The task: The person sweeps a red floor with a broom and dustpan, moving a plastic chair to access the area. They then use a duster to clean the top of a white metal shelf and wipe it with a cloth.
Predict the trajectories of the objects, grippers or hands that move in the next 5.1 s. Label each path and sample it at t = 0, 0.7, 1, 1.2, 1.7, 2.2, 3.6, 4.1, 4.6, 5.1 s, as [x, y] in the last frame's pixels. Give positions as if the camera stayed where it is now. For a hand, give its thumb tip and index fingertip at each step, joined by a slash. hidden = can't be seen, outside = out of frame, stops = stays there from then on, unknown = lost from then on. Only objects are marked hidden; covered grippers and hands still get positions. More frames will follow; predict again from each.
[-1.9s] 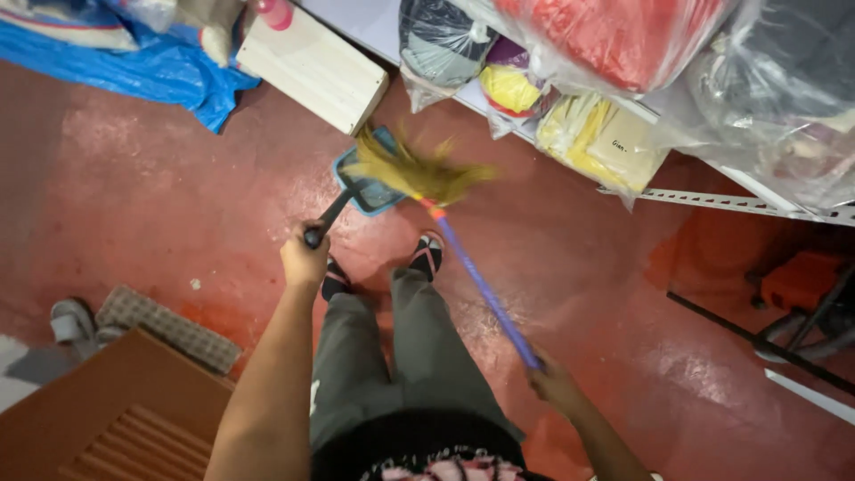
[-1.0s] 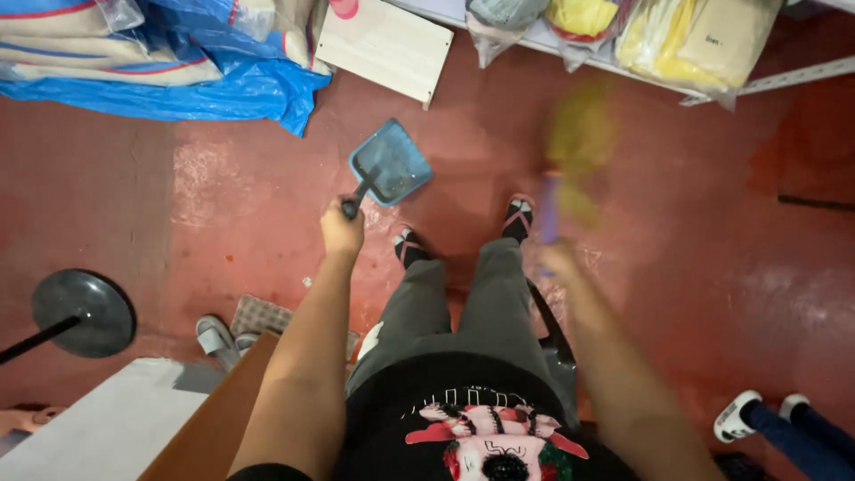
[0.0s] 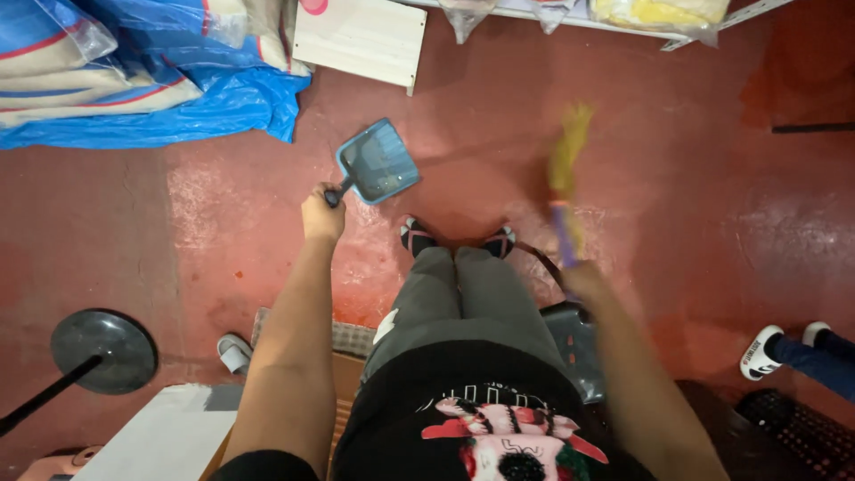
yellow broom with purple handle: [558, 203] [498, 188] [635, 202] [684, 246] [651, 116] [506, 139] [331, 193] [355, 144] [361, 143] [341, 135]
blue dustpan with black handle: [377, 163] [383, 163] [429, 138] [454, 127] [464, 120] [455, 125] [282, 182] [276, 177] stops
left hand: [340, 202]/[336, 193] [339, 201]/[332, 189] [373, 193]/[369, 179] [401, 182]/[395, 169] [427, 177]/[420, 169] [427, 181]/[418, 172] [273, 218]/[263, 213] [266, 231]/[260, 224] [272, 229]/[265, 222] [273, 230]/[266, 224]
right hand: [566, 278]/[567, 279] [621, 326]/[614, 305] [694, 353]/[691, 341] [687, 343]/[691, 341] [662, 182]/[663, 185] [594, 218]/[588, 212] [409, 279]/[408, 268] [405, 231]/[409, 221] [409, 247]/[417, 238] [409, 264]/[424, 264]

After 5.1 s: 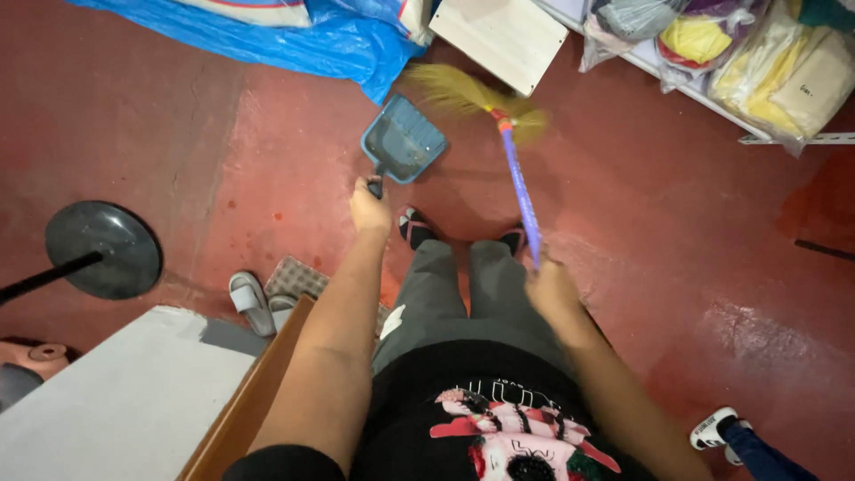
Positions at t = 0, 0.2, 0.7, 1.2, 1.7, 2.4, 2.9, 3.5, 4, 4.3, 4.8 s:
yellow broom with purple handle: [504, 124] [486, 157] [541, 183] [621, 240] [414, 167] [536, 248] [365, 177] [480, 213] [402, 141] [396, 153] [441, 180]
blue dustpan with black handle: [402, 140] [403, 139] [408, 152] [356, 130] [338, 120] [333, 123] [327, 122] [325, 121] [321, 118] [306, 110] [238, 91]
left hand: [383, 190]/[378, 182] [384, 192]/[376, 183] [363, 195]/[350, 186] [301, 169]/[294, 156] [286, 145]/[280, 136] [275, 144]/[276, 135] [276, 152]/[273, 142] [253, 147]/[242, 134] [258, 137]/[247, 126] [229, 134]/[216, 123] [182, 113]/[173, 102]
right hand: [528, 267]/[537, 270] [516, 264]/[522, 254] [614, 331]/[620, 311] [643, 337]/[640, 346] [399, 257]/[409, 246] [505, 337]/[511, 334] [393, 285]/[396, 276] [523, 313]/[522, 312] [413, 249]/[410, 243] [424, 293]/[439, 281] [396, 256]/[406, 256]

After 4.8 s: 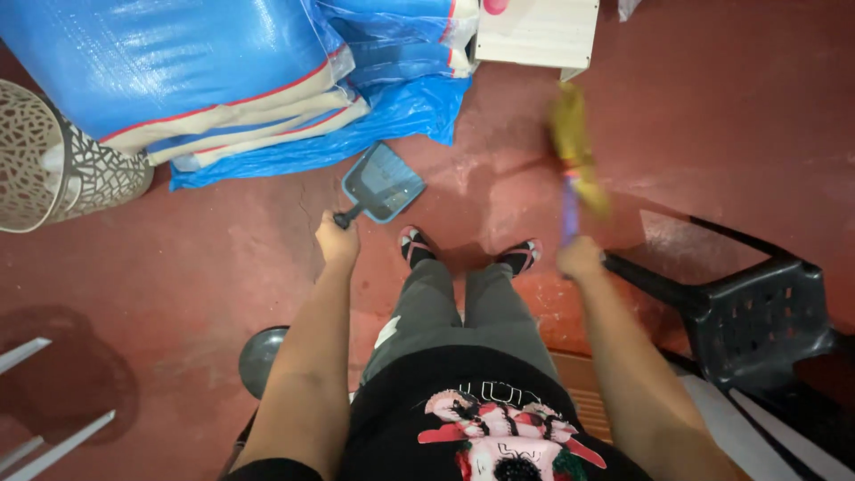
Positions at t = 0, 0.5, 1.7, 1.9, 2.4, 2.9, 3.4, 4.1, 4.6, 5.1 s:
yellow broom with purple handle: [570, 172] [432, 220] [680, 341] [670, 363] [588, 224] [613, 266] [556, 273] [558, 341] [580, 212] [636, 176]
blue dustpan with black handle: [382, 184] [390, 188] [590, 180] [592, 183] [582, 173] [587, 168] [566, 172] [572, 175] [568, 169] [562, 128]
left hand: [351, 222]/[342, 217] [341, 220]/[329, 215] [526, 154]/[535, 140] [540, 150]/[552, 140] [545, 143]/[556, 139] [544, 150]/[555, 136] [528, 155]/[533, 143] [535, 146]/[541, 136] [530, 151]/[534, 139] [507, 88]/[508, 78]
right hand: [561, 256]/[567, 253] [523, 326]/[515, 303] [629, 453]/[617, 449] [614, 422]/[605, 425] [532, 269]/[523, 269] [525, 389]/[531, 378] [495, 296]/[488, 296] [477, 390]/[475, 388] [512, 254]/[514, 261] [569, 328]/[568, 314]

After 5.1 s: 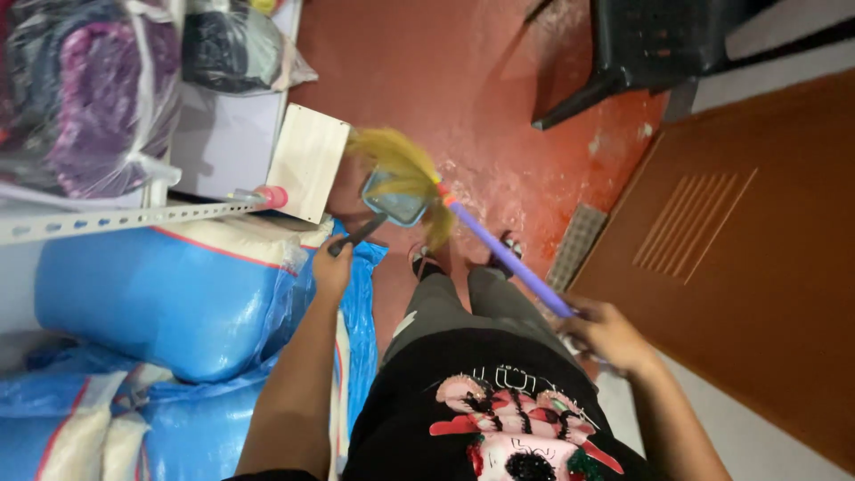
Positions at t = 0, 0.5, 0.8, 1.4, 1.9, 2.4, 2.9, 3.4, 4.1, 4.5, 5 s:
yellow broom with purple handle: [449, 200] [559, 130] [566, 114] [560, 76] [559, 39] outside outside outside outside outside outside
blue dustpan with black handle: [397, 195] [448, 131] [474, 110] [473, 52] outside outside outside outside outside outside outside
left hand: [350, 242]/[342, 235] [388, 231]/[377, 224] [412, 210]/[400, 207] [421, 156]/[408, 154] [400, 85]/[386, 86] outside outside outside outside outside outside
right hand: [561, 325]/[552, 301] [631, 247]/[626, 236] [657, 219]/[648, 217] [658, 168]/[643, 166] [644, 122]/[629, 126] [584, 32]/[575, 40] outside outside outside outside outside

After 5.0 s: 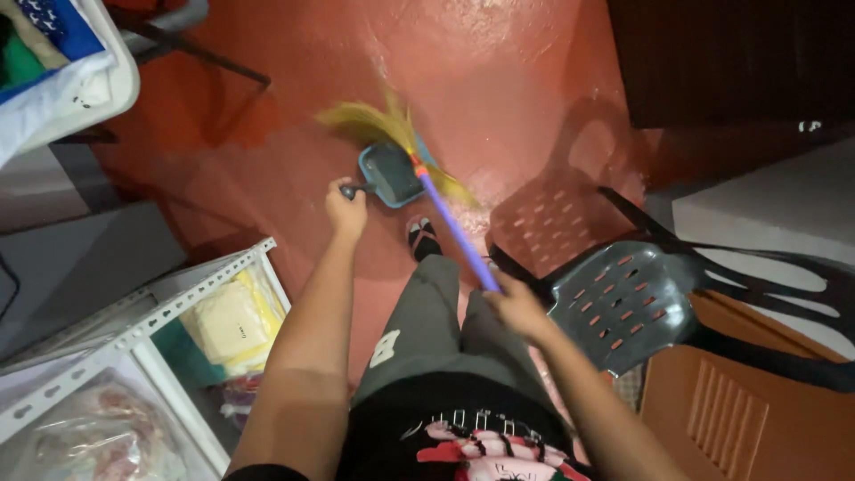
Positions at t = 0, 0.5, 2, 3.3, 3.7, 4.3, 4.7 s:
yellow broom with purple handle: [421, 170] [630, 148] outside outside outside outside outside
blue dustpan with black handle: [394, 172] [371, 136] [332, 83] [284, 9] outside outside outside
left hand: [359, 194]/[349, 182] [311, 197]/[302, 187] [301, 159]/[289, 162] [271, 105]/[259, 106] [267, 85]/[257, 94] [262, 73]/[255, 79] [274, 82]/[264, 87]
right hand: [483, 298]/[486, 278] [656, 268]/[649, 263] outside [562, 44]/[561, 50] outside outside outside

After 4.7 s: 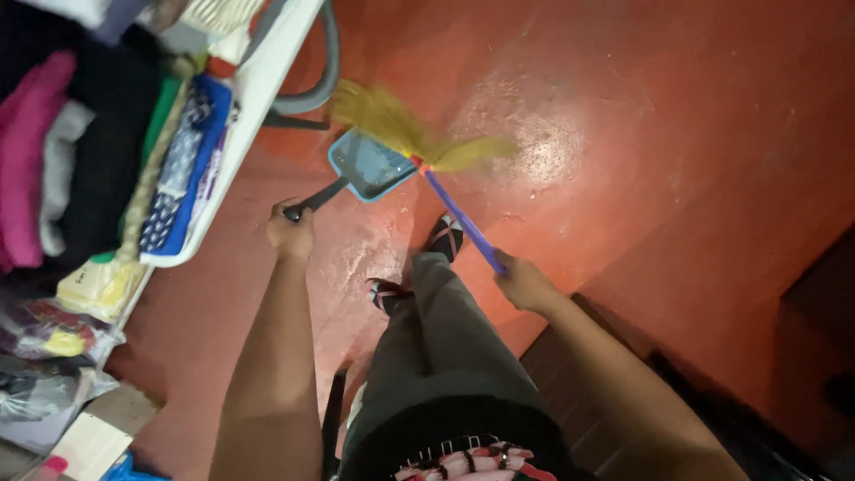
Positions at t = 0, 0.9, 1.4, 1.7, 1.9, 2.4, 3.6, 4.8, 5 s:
yellow broom with purple handle: [423, 166] [423, 194] [364, 248] [499, 186] [529, 157] [343, 171] [457, 113] [261, 240] [241, 269]
blue dustpan with black handle: [371, 163] [291, 244] [293, 249] [282, 247] [267, 249] [276, 236] [271, 240] [171, 282] [169, 282]
left hand: [306, 208]/[297, 201] [256, 305]/[248, 301] [261, 300]/[256, 299] [249, 310]/[243, 306] [243, 308]/[235, 305] [243, 292]/[235, 292] [240, 311]/[234, 304] [157, 336]/[152, 335] [153, 331]/[150, 330]
right hand: [500, 276]/[494, 255] [465, 274]/[471, 270] [475, 365]/[475, 338] [562, 297]/[561, 297] [537, 209]/[540, 180] [427, 233]/[425, 229] [577, 231]/[569, 207] [306, 311]/[314, 299] [299, 334]/[307, 324]

